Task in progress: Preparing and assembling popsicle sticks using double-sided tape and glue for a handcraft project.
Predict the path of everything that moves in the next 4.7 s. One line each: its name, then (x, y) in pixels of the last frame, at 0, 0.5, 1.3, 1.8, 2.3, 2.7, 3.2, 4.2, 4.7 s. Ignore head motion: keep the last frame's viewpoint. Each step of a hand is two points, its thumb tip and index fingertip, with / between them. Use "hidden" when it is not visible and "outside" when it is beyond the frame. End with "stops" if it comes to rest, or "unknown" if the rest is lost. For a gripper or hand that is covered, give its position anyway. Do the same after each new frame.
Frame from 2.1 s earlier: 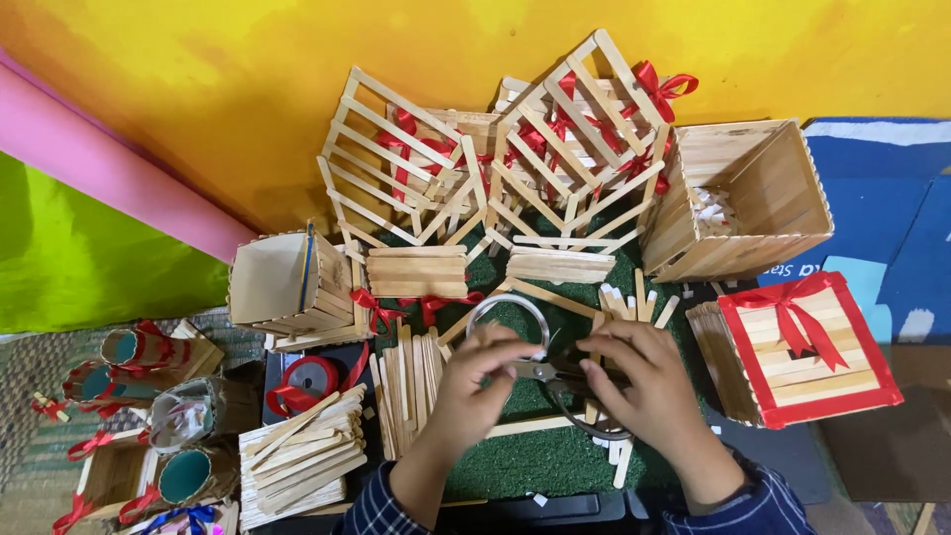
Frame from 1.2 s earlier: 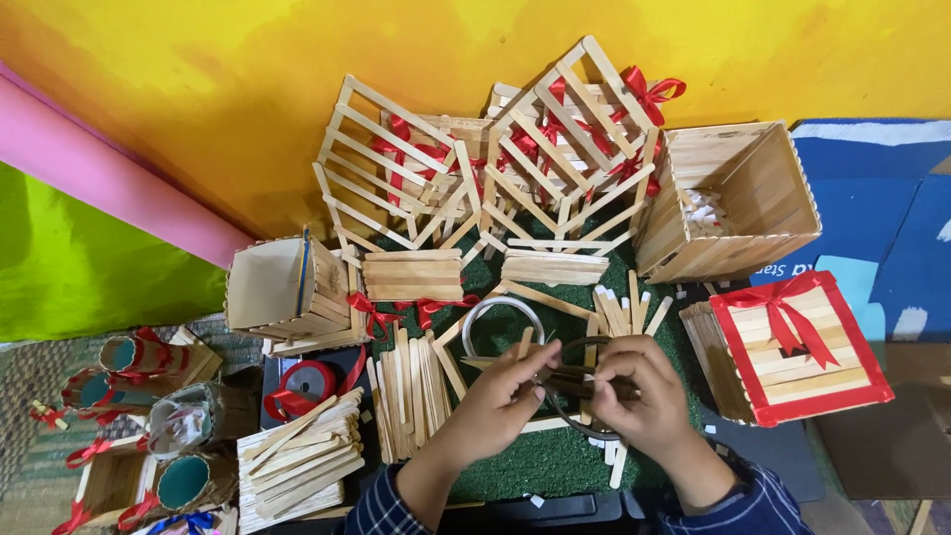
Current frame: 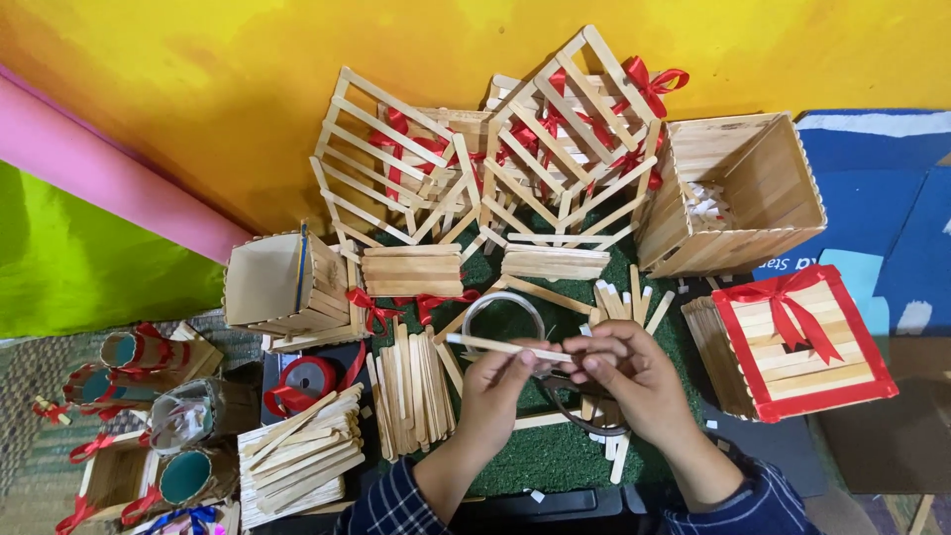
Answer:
metal scissors with dark handles: (559, 374) (559, 374) (559, 374) (559, 374) (559, 374) (559, 374) (559, 374) (611, 354) (599, 358)
roll of white double-sided tape: (504, 328) (504, 328) (504, 328) (504, 328) (504, 328) (504, 328) (504, 328) (504, 328) (482, 295)
wooden popsicle stick: (510, 348) (515, 356) (524, 374) (522, 375) (570, 375) (625, 281) hidden hidden hidden
left hand: (530, 355)/(546, 347) (544, 365)/(554, 352) (555, 376)/(562, 360) (551, 376)/(557, 362) (575, 393)/(584, 381) (453, 322)/(459, 306) (485, 335)/(495, 327) (516, 371)/(531, 350) (475, 344)/(476, 325)
right hand: (591, 364)/(587, 341) (577, 369)/(572, 368) (579, 376)/(581, 374) (576, 372)/(581, 357) (573, 390)/(567, 372) (632, 315)/(635, 299) (602, 344)/(603, 319) (593, 392)/(609, 359) (583, 419)/(588, 342)

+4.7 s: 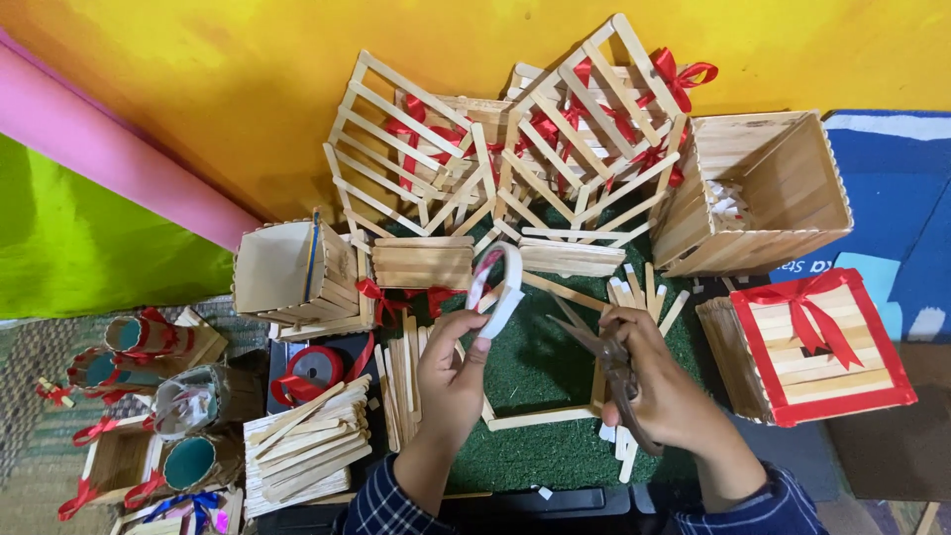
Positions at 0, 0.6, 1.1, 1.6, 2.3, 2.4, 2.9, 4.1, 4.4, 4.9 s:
metal scissors with dark handles: (611, 357) (602, 361) (603, 363) (614, 342) (573, 362) (579, 348) stops
roll of white double-sided tape: (495, 290) (506, 298) (504, 298) (512, 312) (517, 323) stops
left hand: (486, 339)/(487, 320) (496, 346)/(502, 332) (494, 345)/(500, 330) (517, 354)/(527, 335) (497, 337)/(502, 328) (494, 336)/(505, 318) (524, 373)/(558, 345) (403, 357)/(415, 328) (401, 354)/(411, 328) (420, 327)/(422, 312)
right hand: (593, 417)/(600, 340) (584, 414)/(597, 365) (590, 408)/(612, 374) (592, 383)/(629, 335) (577, 404)/(600, 347) (586, 390)/(605, 336) (584, 368)/(584, 345) (593, 366)/(595, 359) (595, 367)/(595, 360) (594, 370)/(594, 346)

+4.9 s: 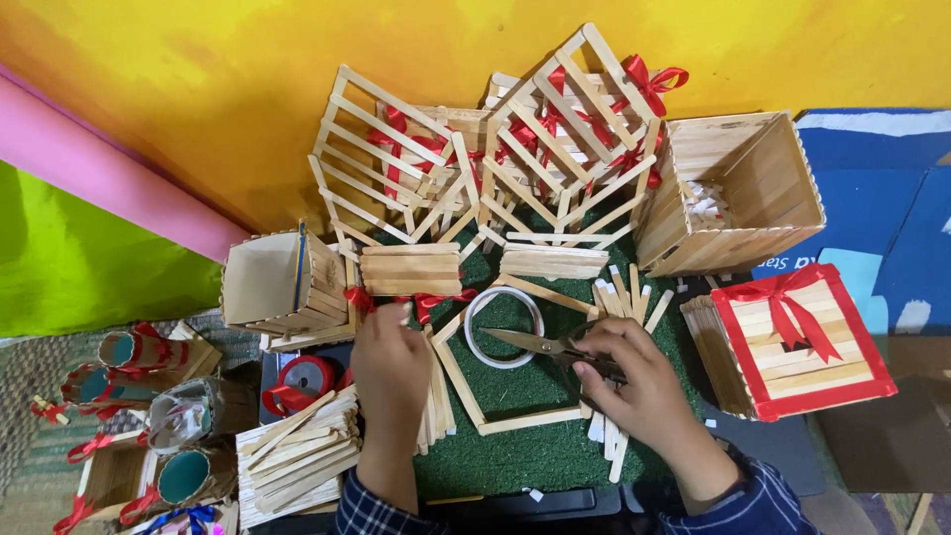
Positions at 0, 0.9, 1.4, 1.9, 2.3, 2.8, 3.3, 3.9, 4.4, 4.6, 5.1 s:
wooden popsicle stick: (407, 315) (530, 341) (509, 358) (516, 370) (521, 377) (524, 389) (515, 363) (516, 362) (531, 373) (531, 365) (486, 334)
left hand: (408, 331)/(410, 316) (556, 377)/(549, 349) (543, 360)/(557, 345) (550, 368)/(565, 351) (554, 372)/(568, 355) (562, 380)/(573, 358) (552, 368)/(569, 359) (549, 366)/(566, 362) (565, 384)/(583, 381) (563, 380)/(573, 361) (507, 343)/(505, 323)
right hand: (578, 368)/(578, 345) (599, 359)/(606, 325) (580, 364)/(577, 365) (578, 363)/(579, 368) (580, 364)/(582, 368) (582, 364)/(583, 370) (605, 343)/(605, 333) (587, 364)/(586, 343) (590, 367)/(597, 363) (614, 351)/(611, 345) (637, 327)/(630, 302)

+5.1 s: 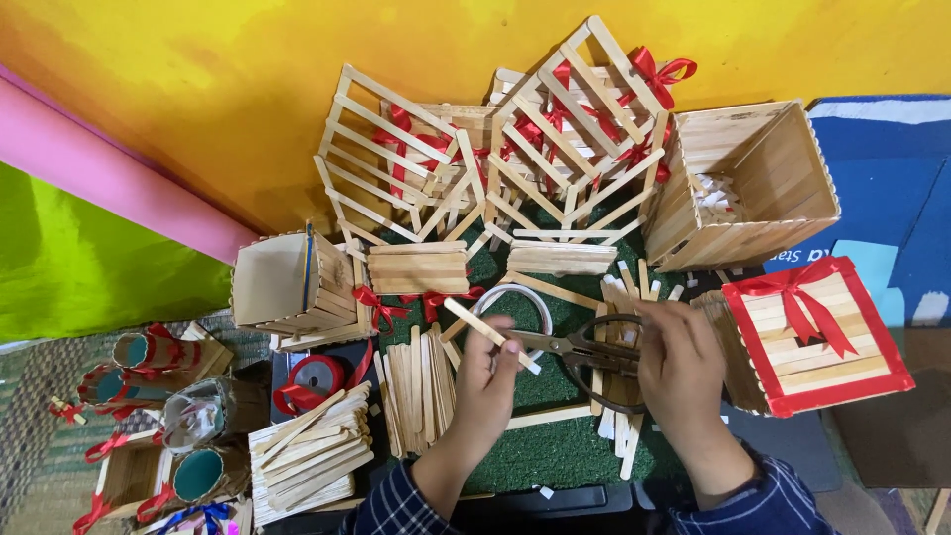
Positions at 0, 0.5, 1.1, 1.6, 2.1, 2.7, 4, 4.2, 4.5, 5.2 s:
metal scissors with dark handles: (571, 346) (571, 349) (610, 325) (649, 343) (590, 350) (571, 386) (585, 361) (587, 354) (597, 333) (624, 355)
roll of white double-sided tape: (511, 322) (511, 322) (510, 326) (507, 317) (485, 299) (472, 312) (478, 300) (477, 301) (494, 312) (504, 324)
wooden popsicle stick: (492, 334) (496, 323) (497, 317) (500, 322) (448, 318) (442, 318) (447, 316) (447, 315) (477, 318) (563, 390)
left hand: (513, 344)/(511, 323) (509, 346)/(493, 317) (503, 353)/(515, 347) (519, 360)/(519, 352) (478, 342)/(479, 330) (469, 341)/(470, 321) (480, 340)/(478, 328) (480, 339)/(479, 328) (507, 356)/(511, 347) (544, 417)/(562, 437)
right hand: (645, 327)/(637, 301) (585, 377)/(596, 343) (615, 362)/(624, 328) (631, 393)/(626, 347) (573, 419)/(602, 341) (568, 451)/(589, 360) (591, 405)/(598, 358) (584, 409)/(601, 354) (588, 378)/(619, 337) (597, 374)/(596, 357)

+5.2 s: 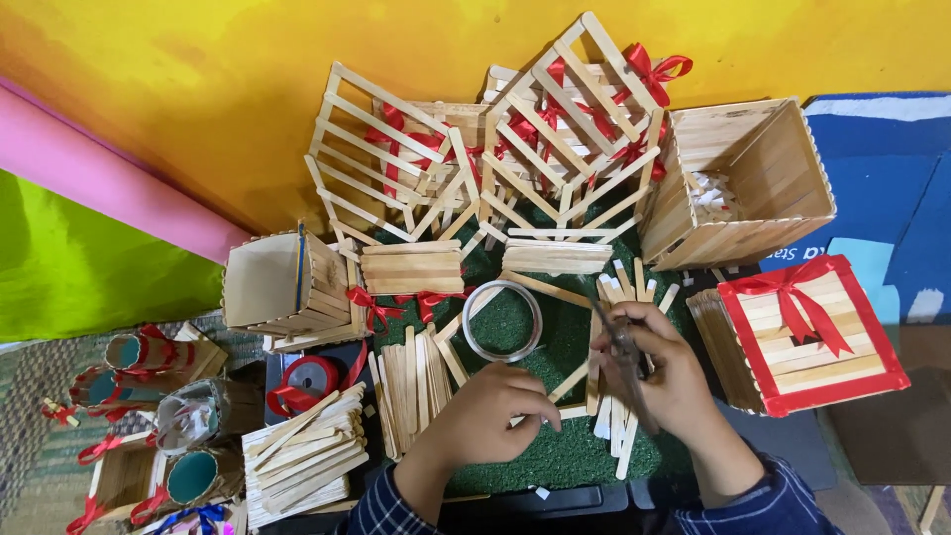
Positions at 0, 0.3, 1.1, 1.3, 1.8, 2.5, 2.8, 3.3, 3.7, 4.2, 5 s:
metal scissors with dark handles: (623, 351) (621, 354) (598, 364) (585, 358) (572, 361) (572, 363) (570, 363) (568, 365) (560, 385) (684, 351) (641, 340)
wooden popsicle stick: (562, 386) (558, 378) (514, 351) (476, 336) (423, 321) (420, 326) (422, 326) (424, 322) (412, 326) (517, 334) hidden
left hand: (542, 413)/(561, 434) (531, 400)/(552, 415) (546, 374)/(553, 357) (505, 351)/(511, 340) (465, 332)/(465, 318) (467, 334)/(469, 322) (466, 338)/(474, 327) (485, 343)/(477, 330) (475, 341)/(470, 337) (534, 378)/(544, 347) (501, 379)/(512, 360)
right hand: (595, 370)/(594, 353) (594, 377)/(594, 365) (577, 385)/(580, 378) (578, 382)/(583, 352) (584, 386)/(591, 347) (583, 388)/(589, 349) (583, 389)/(587, 352) (583, 392)/(585, 353) (575, 406)/(575, 365) (645, 340)/(665, 337) (617, 348)/(642, 333)

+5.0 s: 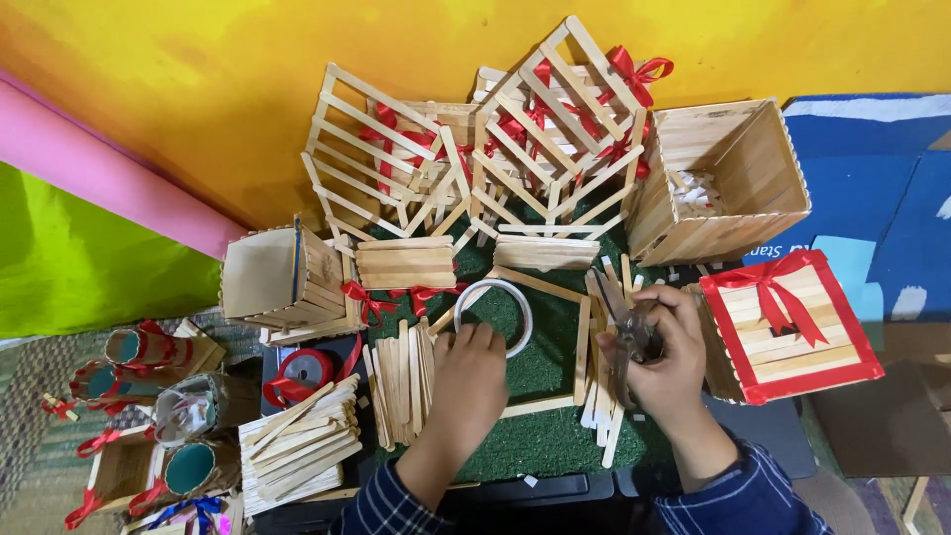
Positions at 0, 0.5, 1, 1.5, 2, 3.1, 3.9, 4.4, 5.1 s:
metal scissors with dark handles: (623, 330) (610, 339) (602, 353) (651, 343) (580, 351) (589, 352) (607, 329) (602, 333) (600, 336)
roll of white double-sided tape: (493, 317) (527, 327) (522, 337) (483, 309) (459, 294) (473, 300) (508, 335) stops
left hand: (489, 370)/(501, 351) (551, 367)/(544, 358) (540, 368)/(542, 359) (492, 340)/(499, 335) (438, 337)/(454, 329) (454, 341)/(469, 340) (426, 323)/(429, 308) (409, 338)/(411, 338) (413, 341)/(414, 328)
right hand: (600, 338)/(624, 324) (584, 340)/(587, 324) (583, 352)/(602, 354) (618, 339)/(629, 319) (571, 404)/(580, 368) (571, 406)/(593, 366) (578, 378)/(614, 344) (572, 380)/(614, 343) (568, 382)/(611, 348)

